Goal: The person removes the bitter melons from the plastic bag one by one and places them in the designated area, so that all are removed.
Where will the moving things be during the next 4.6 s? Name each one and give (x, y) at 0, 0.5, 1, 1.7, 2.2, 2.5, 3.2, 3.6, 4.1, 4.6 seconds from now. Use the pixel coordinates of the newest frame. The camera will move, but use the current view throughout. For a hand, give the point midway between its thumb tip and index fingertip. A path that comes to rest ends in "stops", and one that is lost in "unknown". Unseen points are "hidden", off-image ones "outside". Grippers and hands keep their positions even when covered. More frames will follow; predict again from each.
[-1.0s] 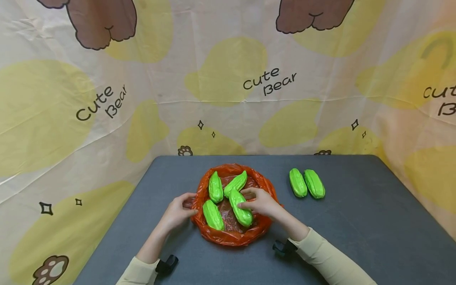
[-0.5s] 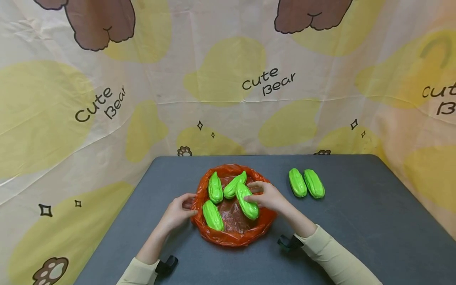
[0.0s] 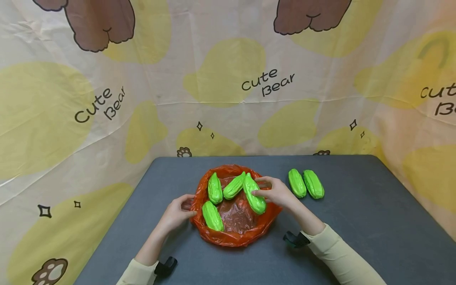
green bitter melon: (254, 194) (262, 190) (271, 186) (284, 181) (295, 178) (300, 176) (310, 174) (317, 173) (324, 173) (328, 175)
right hand: (251, 187) (259, 182) (269, 178) (282, 173) (293, 170) (299, 168) (309, 166) (316, 165) (323, 165) (328, 167)

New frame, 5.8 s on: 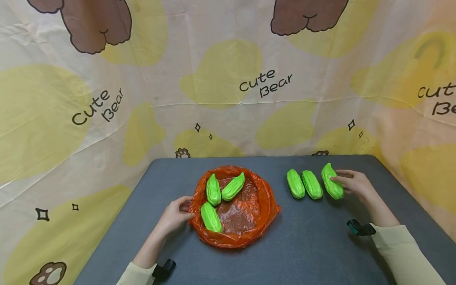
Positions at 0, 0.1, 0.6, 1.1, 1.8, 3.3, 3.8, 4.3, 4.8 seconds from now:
right hand: (331, 174) (332, 175) (331, 177) (330, 178) (329, 178) (335, 176) (323, 176) (303, 179) (280, 181)

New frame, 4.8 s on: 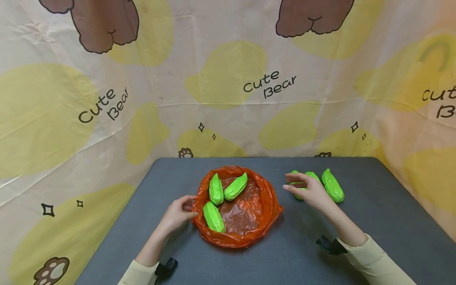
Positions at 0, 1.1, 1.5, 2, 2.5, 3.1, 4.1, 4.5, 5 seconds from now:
green bitter melon: (214, 217) (214, 217) (214, 217) (214, 217) (214, 216) (215, 218) (219, 214) (225, 209) (235, 205)
right hand: (283, 182) (238, 196) (227, 202) (216, 212) (211, 215) (213, 217) (218, 211) (224, 205) (234, 202)

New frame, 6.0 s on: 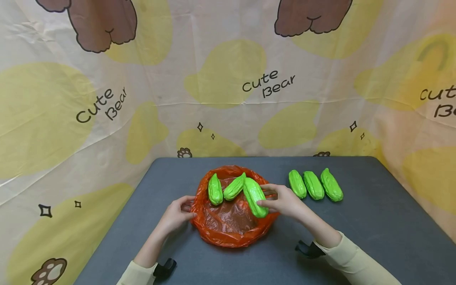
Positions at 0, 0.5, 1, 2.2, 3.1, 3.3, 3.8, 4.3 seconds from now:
green bitter melon: (256, 198) (268, 196) (281, 197) (301, 209) (311, 222) (311, 222) (308, 221) (307, 221)
right hand: (255, 195) (268, 193) (280, 195) (302, 207) (311, 219) (310, 219) (307, 217) (304, 216)

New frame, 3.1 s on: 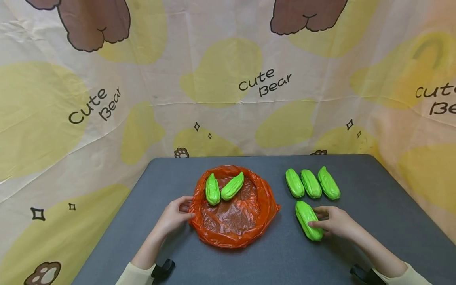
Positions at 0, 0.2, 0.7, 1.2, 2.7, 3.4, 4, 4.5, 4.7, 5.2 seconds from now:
green bitter melon: (309, 221) (309, 221) (307, 221) (304, 220) (302, 214) stops
right hand: (308, 218) (308, 218) (304, 216) (302, 215) (306, 211) (307, 193) (288, 181) (272, 175) (267, 174) (252, 173)

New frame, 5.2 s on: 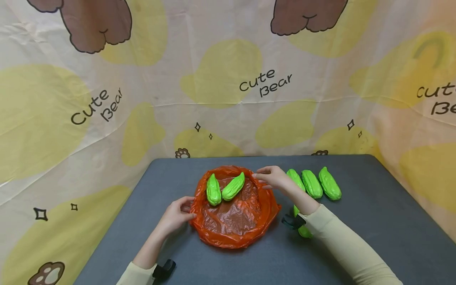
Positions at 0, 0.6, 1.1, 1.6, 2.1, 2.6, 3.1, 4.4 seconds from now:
right hand: (253, 174) (242, 176) (239, 178) (234, 185) (231, 185) (231, 183) (231, 182) (235, 176)

